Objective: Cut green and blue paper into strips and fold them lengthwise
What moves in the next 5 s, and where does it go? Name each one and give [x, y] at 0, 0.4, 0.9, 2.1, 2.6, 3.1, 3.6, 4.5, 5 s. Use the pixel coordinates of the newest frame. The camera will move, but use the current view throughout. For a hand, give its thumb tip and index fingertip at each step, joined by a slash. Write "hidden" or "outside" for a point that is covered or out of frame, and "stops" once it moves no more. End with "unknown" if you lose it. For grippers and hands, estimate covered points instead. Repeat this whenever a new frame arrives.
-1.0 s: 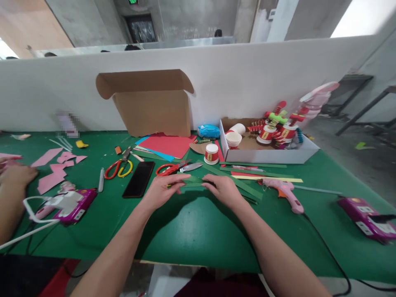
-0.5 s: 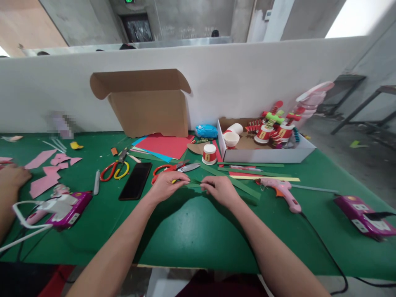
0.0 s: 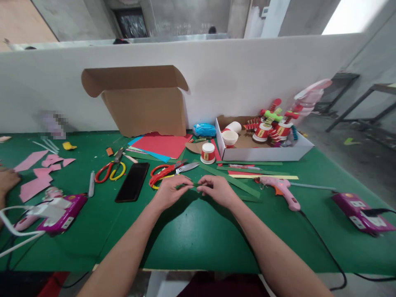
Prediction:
green paper strip: [218, 192] [220, 191] [231, 206] [231, 207] [231, 208] [231, 207] [231, 208] [229, 204] [228, 205]
left hand: [193, 185]/[194, 187] [185, 181]/[183, 184] [192, 185]/[189, 189] [193, 186]/[188, 189] [193, 186]/[189, 188] [194, 186]/[189, 188] [191, 184]/[188, 187] [189, 181]/[184, 185] [196, 187]/[190, 191]
right hand: [197, 189]/[197, 188] [199, 187]/[199, 189] [191, 191]/[190, 192] [192, 189]/[189, 196] [192, 189]/[189, 195] [192, 189]/[189, 196] stops

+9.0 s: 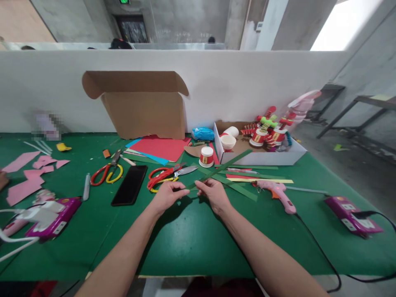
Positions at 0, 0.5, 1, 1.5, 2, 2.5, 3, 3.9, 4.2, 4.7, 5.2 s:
green paper strip: [215, 172] [215, 187] [203, 208] [207, 211] [206, 210] [206, 211] [211, 210] stops
left hand: [191, 190]/[185, 196] [185, 198]/[182, 210] [181, 214]/[185, 202] [196, 211]/[196, 217] [194, 208]/[191, 213] [195, 209]/[191, 212] [195, 209]/[191, 212] [200, 233]/[202, 213] [183, 230]/[186, 215] [199, 228]/[202, 213] [199, 227]/[202, 214]
right hand: [195, 180]/[199, 186] [226, 172]/[228, 177] [207, 215]/[204, 208] [211, 213]/[211, 215] [210, 207]/[214, 210] [211, 207]/[214, 206] [208, 227]/[198, 213] [207, 232]/[198, 213] [207, 232]/[198, 214] [207, 232]/[198, 213] [227, 224]/[214, 211]

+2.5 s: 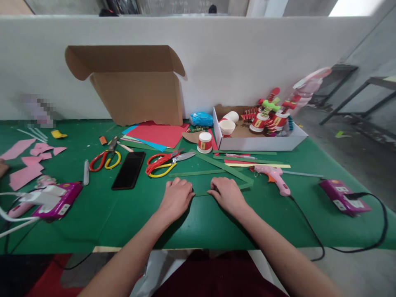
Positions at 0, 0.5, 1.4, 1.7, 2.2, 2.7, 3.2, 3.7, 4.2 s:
left hand: [193, 193]/[189, 195] [193, 192]/[189, 195] [198, 213]/[201, 196] [182, 211]/[185, 198] [197, 209]/[200, 196] stops
right hand: [209, 191]/[212, 190] [205, 208]/[196, 196] [205, 213]/[196, 196] [204, 213]/[196, 197] [205, 213]/[196, 196] [223, 206]/[212, 194] [243, 201]/[231, 189] [200, 233]/[198, 196] [220, 221]/[213, 195]

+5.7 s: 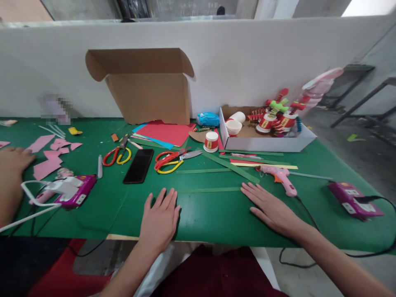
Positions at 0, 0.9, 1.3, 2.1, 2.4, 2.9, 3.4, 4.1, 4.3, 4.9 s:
green paper strip: [207, 190] [212, 176] [212, 172] stops
green paper strip: [230, 166] [230, 165] [232, 161] [213, 201] [211, 201] [212, 198] [208, 183] stops
left hand: [177, 204]/[180, 194] [209, 195]/[209, 183] [223, 193]/[220, 180] [199, 204]/[201, 205] [201, 204]/[201, 207] [198, 198]/[197, 204] [200, 185]/[200, 187] stops

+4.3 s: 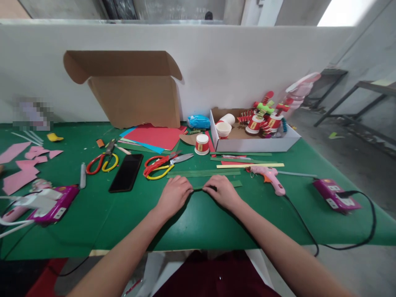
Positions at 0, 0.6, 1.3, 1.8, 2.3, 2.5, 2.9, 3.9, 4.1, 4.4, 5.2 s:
green paper strip: [200, 187] [200, 187] [200, 188] [200, 188] [200, 187] [200, 188] [200, 188] [207, 186] stops
left hand: [192, 188]/[191, 192] [194, 190]/[191, 192] [192, 187]/[188, 191] [192, 186]/[188, 189] [192, 185]/[189, 187] [192, 185]/[189, 187] [192, 185]/[189, 188] [201, 194]/[205, 190] stops
right hand: [203, 188]/[204, 190] [202, 187]/[206, 188] [202, 187]/[208, 188] [201, 186]/[208, 188] [201, 186]/[208, 187] [201, 185]/[207, 187] [201, 185]/[207, 187] [210, 185]/[212, 187] [224, 183]/[223, 186] [225, 184]/[224, 186] [227, 189]/[227, 191]

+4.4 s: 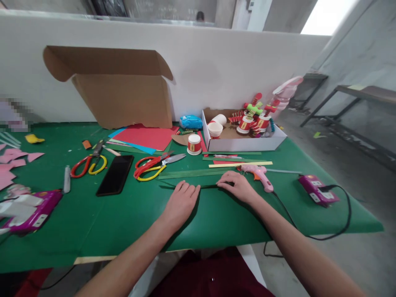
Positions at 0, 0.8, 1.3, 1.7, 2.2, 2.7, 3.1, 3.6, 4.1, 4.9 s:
right hand: [217, 183]/[216, 185] [219, 187]/[219, 190] [213, 188]/[215, 187] [205, 187]/[208, 189] [205, 185]/[209, 188] [206, 185]/[211, 188] [218, 185]/[221, 189] [223, 184]/[225, 189] [224, 189]/[226, 193] [227, 185]/[225, 189]

